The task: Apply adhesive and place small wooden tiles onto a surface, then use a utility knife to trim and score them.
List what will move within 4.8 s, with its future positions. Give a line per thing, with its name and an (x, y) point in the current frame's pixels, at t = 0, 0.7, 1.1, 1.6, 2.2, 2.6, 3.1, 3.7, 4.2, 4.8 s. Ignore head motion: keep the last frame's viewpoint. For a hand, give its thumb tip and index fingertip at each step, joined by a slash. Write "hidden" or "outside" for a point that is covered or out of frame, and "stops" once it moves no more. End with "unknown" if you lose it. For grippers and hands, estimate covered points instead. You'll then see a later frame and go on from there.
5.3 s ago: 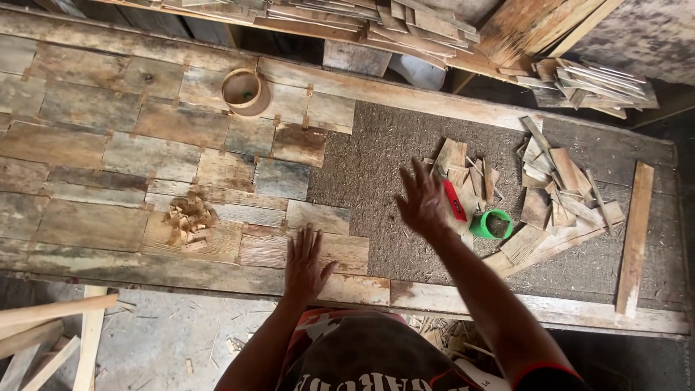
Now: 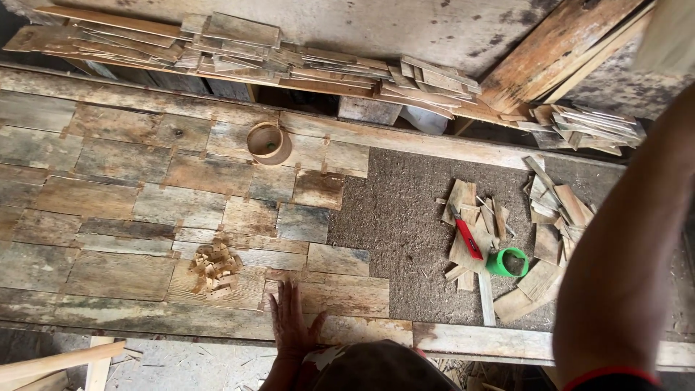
long wide pale wood veneer tile: hidden (403, 217) (412, 234) (411, 248) (423, 251) (419, 254) (419, 246) (425, 233) (423, 231) (412, 239)
left hand: (326, 310)/(294, 281) (390, 266)/(393, 263) (391, 269)/(390, 268) (383, 215)/(380, 210) (397, 217)/(395, 209) (396, 223)/(394, 219) (395, 226)/(394, 223) (396, 274)/(393, 267) (396, 280)/(393, 270) (389, 282)/(386, 273)

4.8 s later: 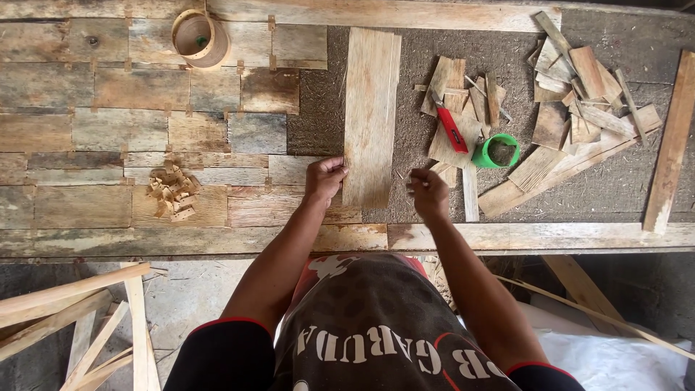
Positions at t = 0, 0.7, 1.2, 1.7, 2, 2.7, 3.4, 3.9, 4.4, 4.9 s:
red utility knife: (451, 127) (441, 110) (434, 111) (436, 101) (425, 104) (449, 104) (384, 77) (384, 73) (382, 83) (380, 93)
long wide pale wood veneer tile: (370, 117) (370, 135) (362, 139) stops
left hand: (346, 168)/(344, 159) (351, 175)/(344, 173) (364, 144)/(365, 128) (370, 141)/(382, 109) (370, 138)/(382, 108) (364, 131)/(379, 110) (372, 136)/(379, 101) (372, 135)/(378, 99) (370, 134)/(377, 103) (370, 137)/(375, 104)
right hand: (415, 178)/(411, 171) (447, 135)/(448, 128) (442, 126)/(449, 123) (441, 121)/(446, 119) (430, 128)/(435, 110) (445, 130)/(458, 105) (393, 106)/(395, 78) (392, 103)/(392, 76) (393, 112)/(390, 85) (391, 124)/(388, 98)

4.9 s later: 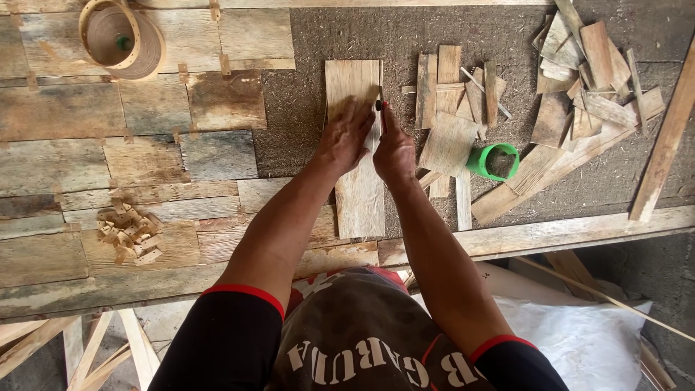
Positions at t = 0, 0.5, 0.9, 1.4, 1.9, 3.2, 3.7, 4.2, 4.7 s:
red utility knife: (381, 106) (381, 123) (416, 134) (425, 179) (434, 184) (451, 195) stops
long wide pale wood veneer tile: (356, 150) (355, 150) (356, 151) (360, 139) (368, 152) (382, 155) (447, 154) (367, 161) (363, 154)
left hand: (369, 152)/(373, 112) (353, 136)/(377, 106) (358, 142)/(376, 112) (372, 150)/(377, 106) (345, 207)/(336, 201) (371, 217)/(364, 211) (369, 211)/(365, 203) (293, 184)/(292, 177) (296, 175)/(295, 174)
right hand: (392, 135)/(389, 104) (393, 154)/(390, 120) (415, 166)/(414, 129) (430, 195)/(437, 171) (428, 220)/(428, 185) (375, 261)/(387, 219) (500, 233)/(502, 225) (464, 170)/(461, 155) (459, 156)/(458, 142)

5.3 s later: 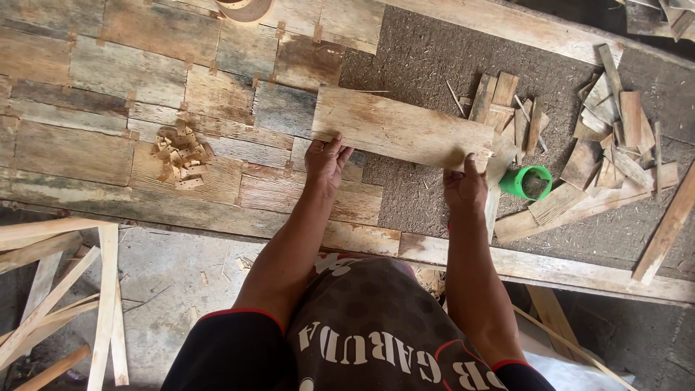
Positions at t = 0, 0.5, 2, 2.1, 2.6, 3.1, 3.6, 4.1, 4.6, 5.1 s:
long wide pale wood veneer tile: (403, 129) (396, 131) (397, 120) (397, 121) (394, 122) (392, 118) stops
left hand: (340, 136)/(337, 134) (345, 135)/(337, 131) (291, 130)/(304, 119) (292, 129)/(305, 119) (291, 131)/(312, 121) (293, 130)/(311, 119) (292, 128)/(308, 117) (281, 125)/(307, 114) stops
right hand: (476, 156)/(475, 154) (436, 151)/(429, 149) (425, 142)/(421, 144) (424, 142)/(420, 145) (421, 143)/(416, 145) (415, 139)/(412, 145) (411, 138)/(407, 148) stops

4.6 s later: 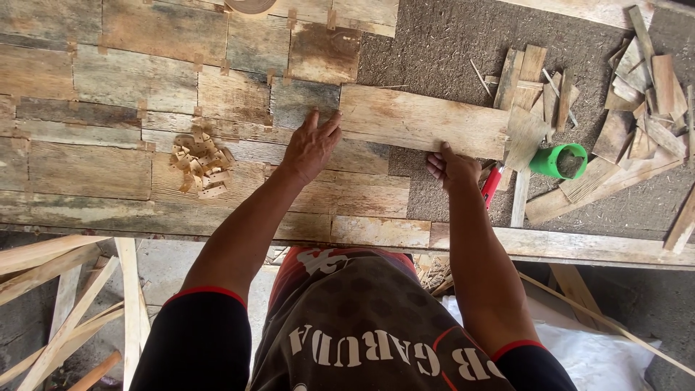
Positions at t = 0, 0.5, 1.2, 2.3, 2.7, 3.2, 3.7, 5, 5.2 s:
red utility knife: (491, 184) (491, 184) (491, 184) (496, 187) (499, 183) (368, 107) (349, 88) stops
left hand: (317, 139)/(338, 127) (315, 139)/(339, 123) (316, 138)/(342, 123) (338, 132)/(339, 124) (336, 131)/(341, 118) (339, 138)/(346, 119) stops
right hand: (444, 143)/(441, 151) (448, 146)/(442, 153) (446, 143)/(441, 152) (481, 194)/(503, 191) (480, 184)/(495, 184) (388, 109)/(387, 108) (377, 98)/(375, 95) (387, 103)/(375, 94) (384, 106)/(376, 97)

